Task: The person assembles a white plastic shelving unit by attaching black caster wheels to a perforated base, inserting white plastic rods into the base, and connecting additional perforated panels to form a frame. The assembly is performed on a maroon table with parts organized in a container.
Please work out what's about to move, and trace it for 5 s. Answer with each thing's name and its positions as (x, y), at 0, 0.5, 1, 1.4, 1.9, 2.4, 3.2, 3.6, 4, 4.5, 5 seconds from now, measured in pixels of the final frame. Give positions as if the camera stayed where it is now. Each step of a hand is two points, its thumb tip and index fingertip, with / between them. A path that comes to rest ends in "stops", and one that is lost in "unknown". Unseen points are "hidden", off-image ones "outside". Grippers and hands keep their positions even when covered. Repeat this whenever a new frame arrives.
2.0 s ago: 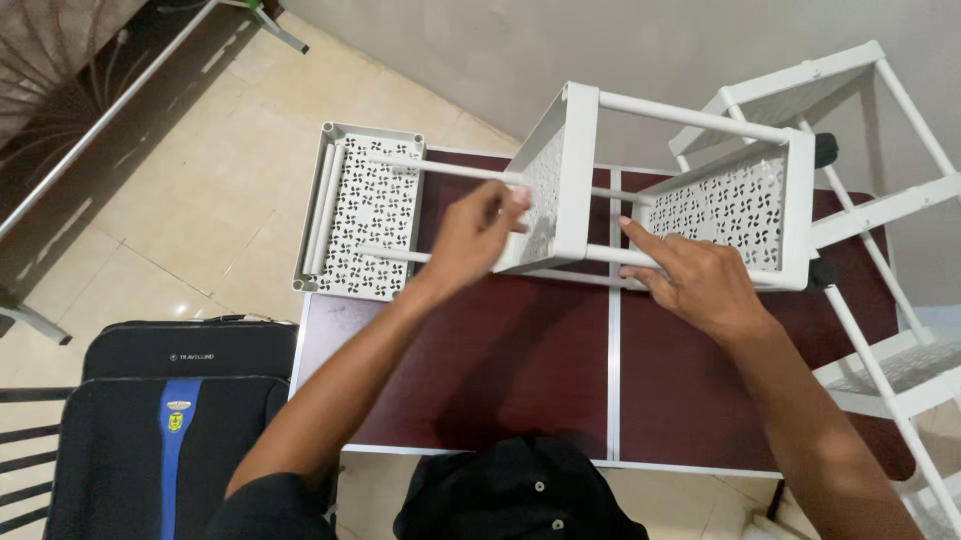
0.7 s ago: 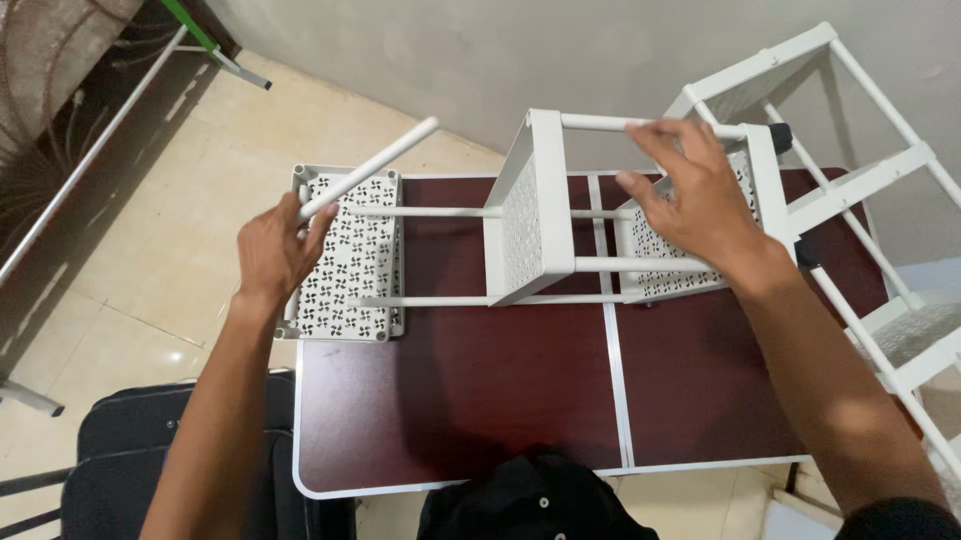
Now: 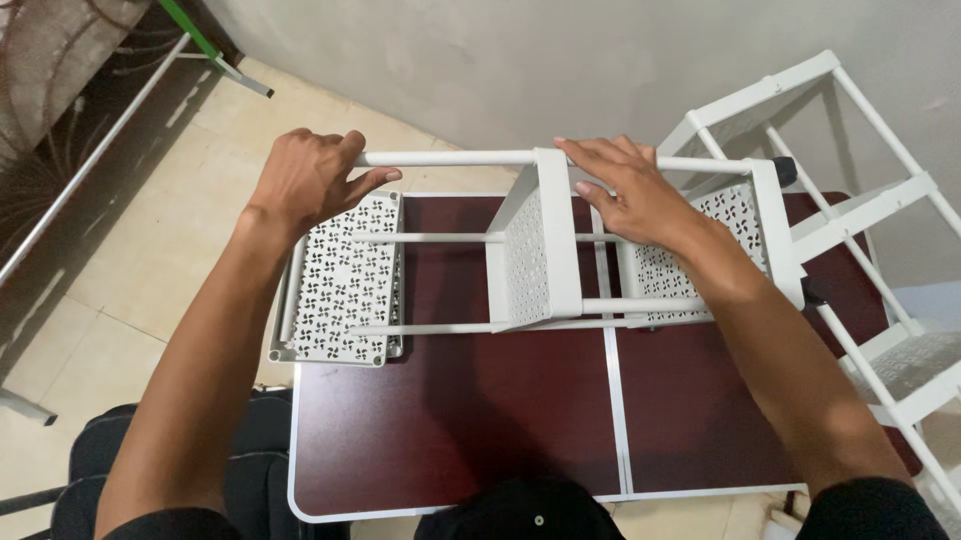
partly assembled white shelf frame: (646, 240) (641, 237) (636, 244) (637, 238) (631, 244) (625, 243) (618, 244) (630, 248) (633, 255) stops
white plastic rod: (438, 158) (442, 148) (448, 145) (446, 147) (442, 155) (413, 190) stops
white plastic rod: (291, 282) (291, 282) (291, 282) hidden hidden hidden (303, 264) (333, 245) (439, 311) (441, 312) (449, 314)
left hand: (394, 173)/(343, 169) (407, 166)/(350, 169) (414, 161)/(354, 177) (409, 170)/(365, 161) (423, 167)/(369, 185) (253, 156)/(264, 171) (311, 317)/(303, 306) (312, 284)/(303, 281) (398, 315)/(376, 302) (401, 318)/(377, 307) (407, 311)/(370, 310)
right hand: (576, 189)/(555, 144) (575, 190)/(554, 142) (575, 192)/(555, 146) (570, 189)/(547, 141) (569, 188)/(545, 151) (572, 195)/(551, 139) (583, 341)/(595, 242) (558, 340)/(563, 257) (554, 321)/(557, 250) stops

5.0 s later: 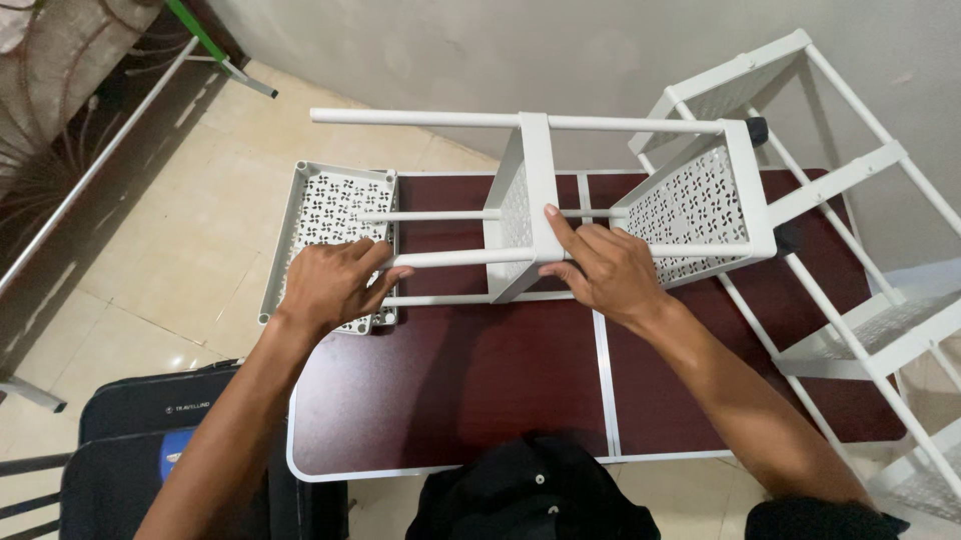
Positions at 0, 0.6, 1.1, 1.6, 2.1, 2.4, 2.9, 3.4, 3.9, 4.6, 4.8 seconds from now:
partly assembled white shelf frame: (619, 206) (613, 208) (621, 209) (622, 211) (625, 214) (628, 214) (634, 219) (644, 215) (647, 210) (642, 216) (636, 223)
small white plastic clip: hidden hidden hidden hidden hidden hidden hidden hidden hidden (378, 254) (389, 271)
left hand: (409, 268)/(375, 269) (410, 263)/(381, 260) (374, 273)/(326, 269) (388, 271)/(344, 278) (396, 264)/(339, 281) (267, 220)/(285, 227) (361, 344)/(342, 318) (398, 328)/(390, 320) (383, 263)/(383, 238) (387, 258)/(383, 252) (400, 277)/(392, 264)
right hand: (540, 276)/(545, 211) (535, 281)/(540, 215) (537, 279)/(544, 214) (539, 278)/(548, 217) (543, 277)/(554, 214) (554, 280)/(563, 217) (574, 280)/(583, 216) (586, 285)/(589, 222) (589, 294)/(598, 228) (542, 316)/(582, 263) (541, 324)/(565, 295)

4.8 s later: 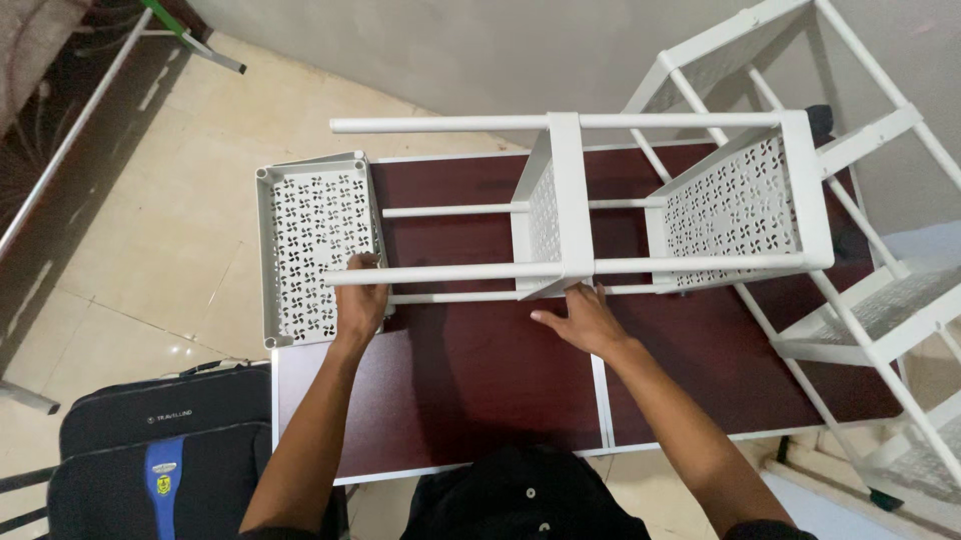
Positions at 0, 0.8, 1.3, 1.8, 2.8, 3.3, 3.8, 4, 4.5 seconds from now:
partly assembled white shelf frame: (634, 207) (657, 208) (623, 242) (622, 281) (608, 285) (588, 294) (590, 314) (592, 317) (606, 335)
small white plastic clip: (374, 268) (422, 333) (400, 333) (406, 384) (394, 373) (373, 392) (385, 374) (387, 380) (463, 330)
left hand: (385, 276)/(376, 262) (411, 344)/(408, 338) (394, 343)/(392, 332) (403, 389)/(397, 374) (388, 383)/(378, 377) (373, 399)/(363, 392) (382, 383)/(371, 382) (384, 386)/(371, 382) (459, 333)/(457, 321)
right hand: (535, 318)/(561, 284) (602, 334)/(599, 328) (594, 359)/(604, 358) (619, 399)/(622, 398) (608, 396)/(608, 392) (595, 398)/(603, 400) (605, 405)/(603, 404) (598, 409)/(606, 410) (602, 423)/(606, 390)

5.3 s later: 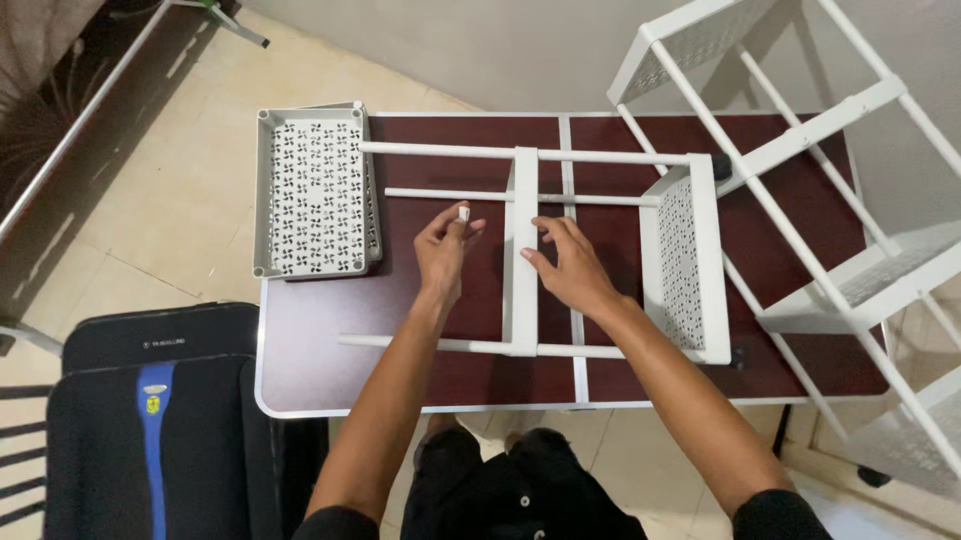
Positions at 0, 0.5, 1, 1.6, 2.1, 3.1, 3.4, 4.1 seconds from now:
small white plastic clip: (464, 214) (480, 198) (516, 205) (524, 214) (526, 204) stops
small white plastic clip: hidden hidden hidden hidden hidden hidden (315, 111) (504, 291)
left hand: (460, 218)/(465, 210) (481, 193)/(482, 194) (503, 204)/(506, 206) (518, 212)/(516, 216) (481, 186)/(486, 204) (359, 182)/(356, 159) (358, 183)/(350, 158) (496, 273)/(500, 271)
right hand: (524, 255)/(534, 224) (518, 238)/(530, 201) (524, 242)/(535, 192) (520, 246)/(534, 193) (522, 245)/(540, 197) (522, 232)/(566, 191) (529, 231)/(565, 201) (542, 286)/(554, 253)

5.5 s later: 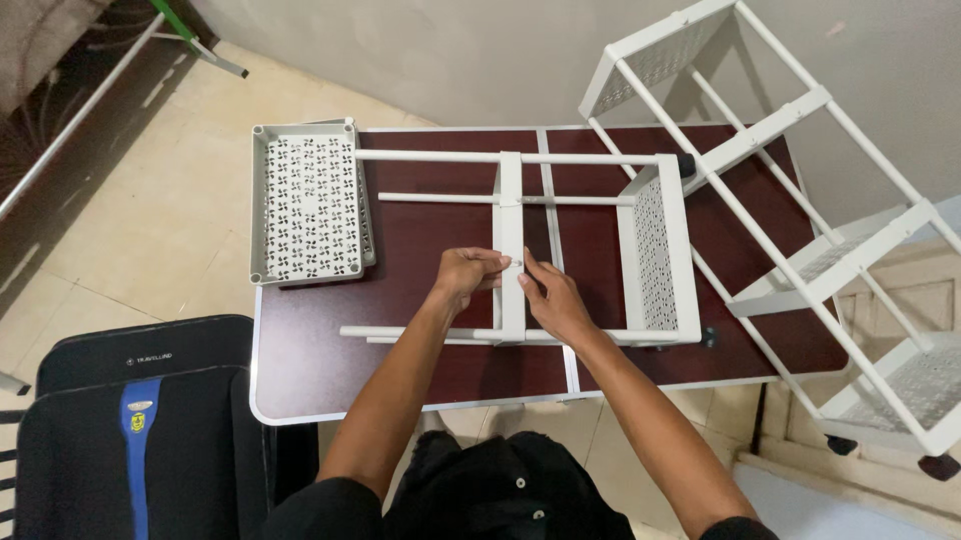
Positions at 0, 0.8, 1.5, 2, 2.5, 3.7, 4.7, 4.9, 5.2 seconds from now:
partly assembled white shelf frame: (547, 247) (549, 247) (544, 250) (538, 243) (551, 240) (609, 271) (584, 233) (567, 242) (570, 247)
white perforated tray: (306, 204) (306, 204) (306, 204) (309, 197) (312, 196) (254, 160) (329, 235) (340, 237) (347, 261)
small white plastic clip: (514, 262) (517, 255) (478, 233) (478, 233) (478, 233) hidden hidden hidden hidden
left hand: (505, 260)/(505, 262) (512, 259)/(508, 259) (368, 263)/(372, 266) (317, 284)/(314, 261) (315, 278)/(312, 274) (240, 239)/(242, 231) (262, 207)/(270, 225) (279, 215)/(286, 232) (292, 237)/(299, 250)
right hand: (520, 277)/(525, 249) (522, 275)/(527, 246) (519, 277)/(529, 252) (516, 347)/(537, 291) (543, 306)/(548, 275) (573, 203)/(588, 195) (497, 303)/(530, 291) (494, 318)/(520, 301) (478, 318)/(509, 307)

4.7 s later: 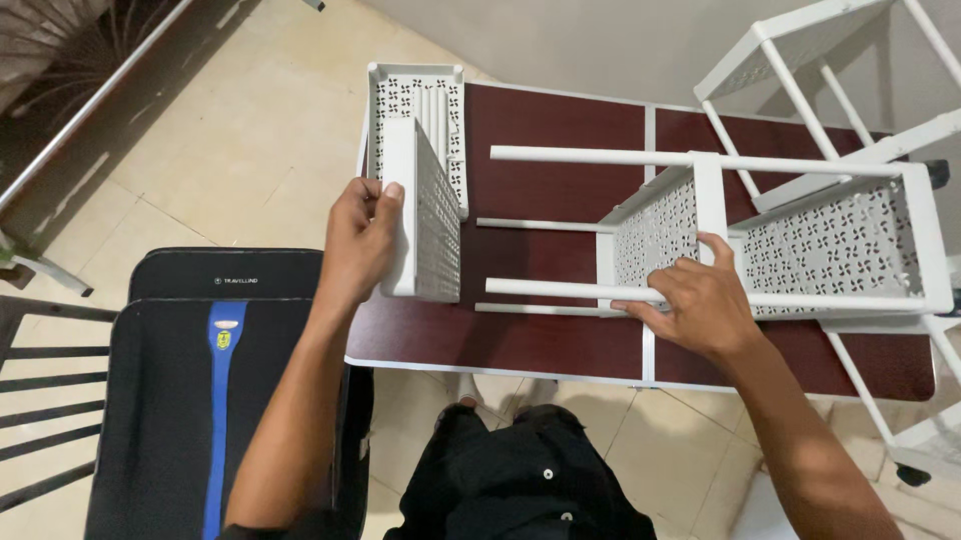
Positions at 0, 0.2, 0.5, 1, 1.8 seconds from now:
partly assembled white shelf frame: (721, 240) (698, 248) (705, 255) (697, 273) (704, 286)
white perforated tray: (420, 210) (430, 214) (443, 251) (455, 257) (452, 266)
left hand: (392, 183)/(393, 202) (407, 193)/(408, 211) (419, 217)/(419, 231) (434, 214)/(439, 238) (440, 226)/(439, 261)
right hand: (618, 306)/(654, 297) (612, 321)/(642, 306) (601, 321)/(635, 313) (587, 329)/(627, 322) (594, 343)/(634, 337)

